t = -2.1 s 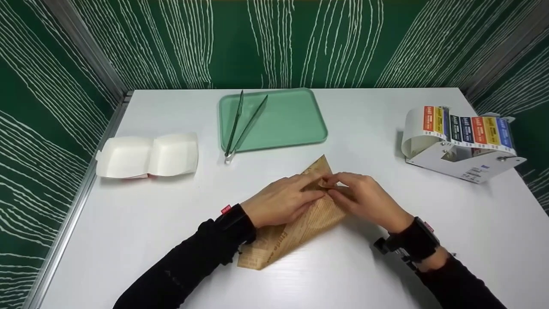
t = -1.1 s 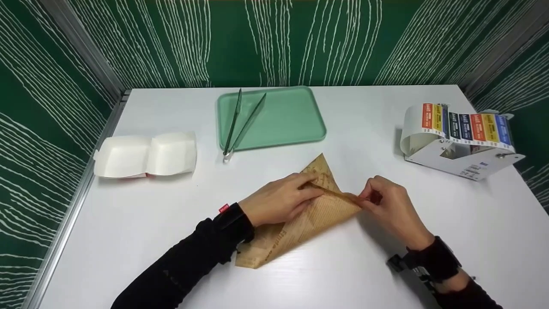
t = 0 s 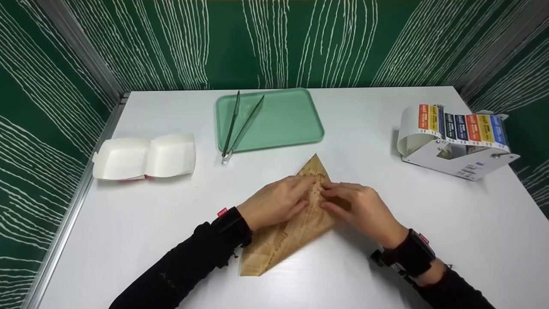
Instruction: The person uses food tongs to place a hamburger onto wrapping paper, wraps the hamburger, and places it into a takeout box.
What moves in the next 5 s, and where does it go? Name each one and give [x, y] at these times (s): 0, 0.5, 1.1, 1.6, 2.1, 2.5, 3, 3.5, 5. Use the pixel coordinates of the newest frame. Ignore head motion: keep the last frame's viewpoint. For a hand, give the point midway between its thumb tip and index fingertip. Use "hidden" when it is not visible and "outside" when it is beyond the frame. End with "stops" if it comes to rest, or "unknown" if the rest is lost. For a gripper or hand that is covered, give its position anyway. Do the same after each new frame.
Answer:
left hand: [323, 191] [319, 191] [318, 158] [313, 164] [315, 161] [315, 160] [309, 157] [313, 162] [270, 229]
right hand: [333, 199] [326, 199] [325, 199] [326, 201] [326, 203] [324, 199] [325, 198] [325, 199] [325, 188]

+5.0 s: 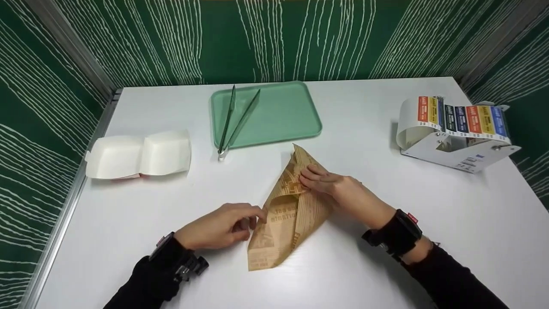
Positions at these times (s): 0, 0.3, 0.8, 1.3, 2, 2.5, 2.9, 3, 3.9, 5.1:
hamburger in brown printed wrapping paper: [296, 205] [296, 205] [298, 203] [304, 197] [306, 193] [305, 192] [305, 190] [305, 189] [311, 185] [307, 189]
left hand: [268, 226] [272, 228] [275, 231] [289, 211] [310, 176] [311, 173] [309, 173] [310, 173] [303, 171] [301, 171]
right hand: [323, 183] [322, 183] [323, 184] [322, 185] [319, 187] [326, 200] [321, 219] [322, 217] [325, 204] [331, 202]

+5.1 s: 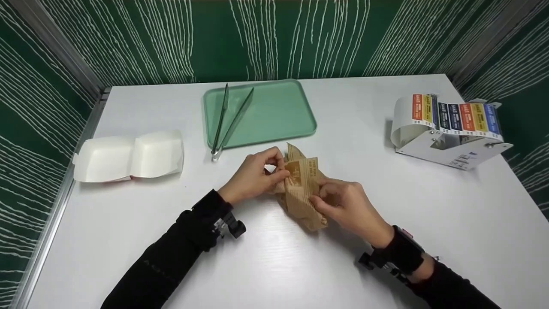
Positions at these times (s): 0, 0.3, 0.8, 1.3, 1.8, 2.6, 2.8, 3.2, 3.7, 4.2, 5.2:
left hand: [297, 171] [297, 169] [299, 169] [300, 169] [298, 171] [287, 172] [289, 176] [286, 173] [285, 173] [276, 183] [268, 177]
right hand: [327, 202] [324, 190] [316, 185] [311, 186] [305, 188] [302, 189] [302, 189] [301, 190] [301, 191] [303, 195] [306, 201]

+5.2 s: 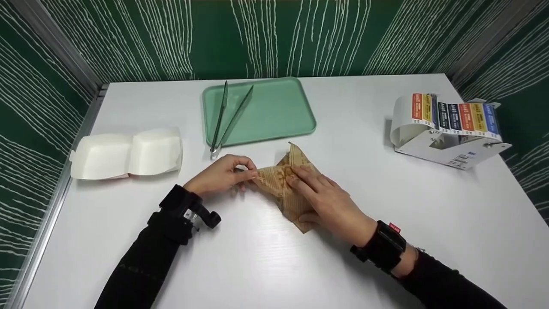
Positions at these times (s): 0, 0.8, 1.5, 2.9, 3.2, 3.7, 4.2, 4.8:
left hand: [267, 176] [263, 174] [265, 165] [302, 176] stops
right hand: [305, 200] [304, 198] [306, 181] [306, 177] [309, 177] [398, 125] [425, 119] [425, 118]

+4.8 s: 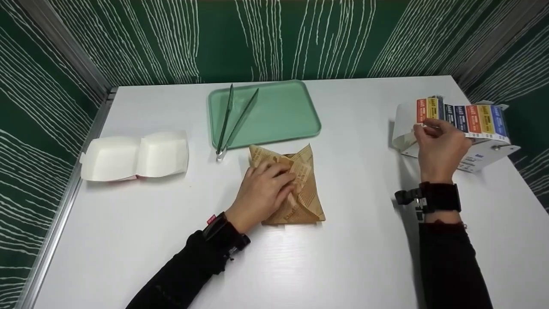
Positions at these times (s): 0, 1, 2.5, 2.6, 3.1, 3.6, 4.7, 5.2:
red label sticker: [421, 112] [421, 111] [421, 108] [421, 107] [426, 102] [426, 96] [454, 65] [346, 133]
right hand: [431, 121] [430, 121] [433, 119] [434, 119] [447, 104] [453, 92] [491, 54] [384, 123]

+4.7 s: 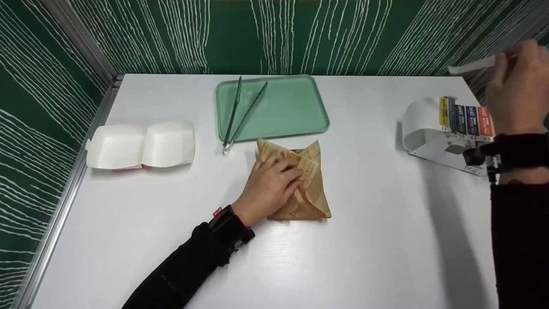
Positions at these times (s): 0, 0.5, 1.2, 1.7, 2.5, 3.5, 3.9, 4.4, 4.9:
red label sticker: [473, 65] [359, 130] [312, 165] [311, 169] [310, 172] [310, 174] [310, 172] [307, 167] [308, 164]
right hand: [510, 56] [397, 122] [343, 169] [340, 177] [337, 189] [343, 192] [330, 178] [320, 171] [320, 166]

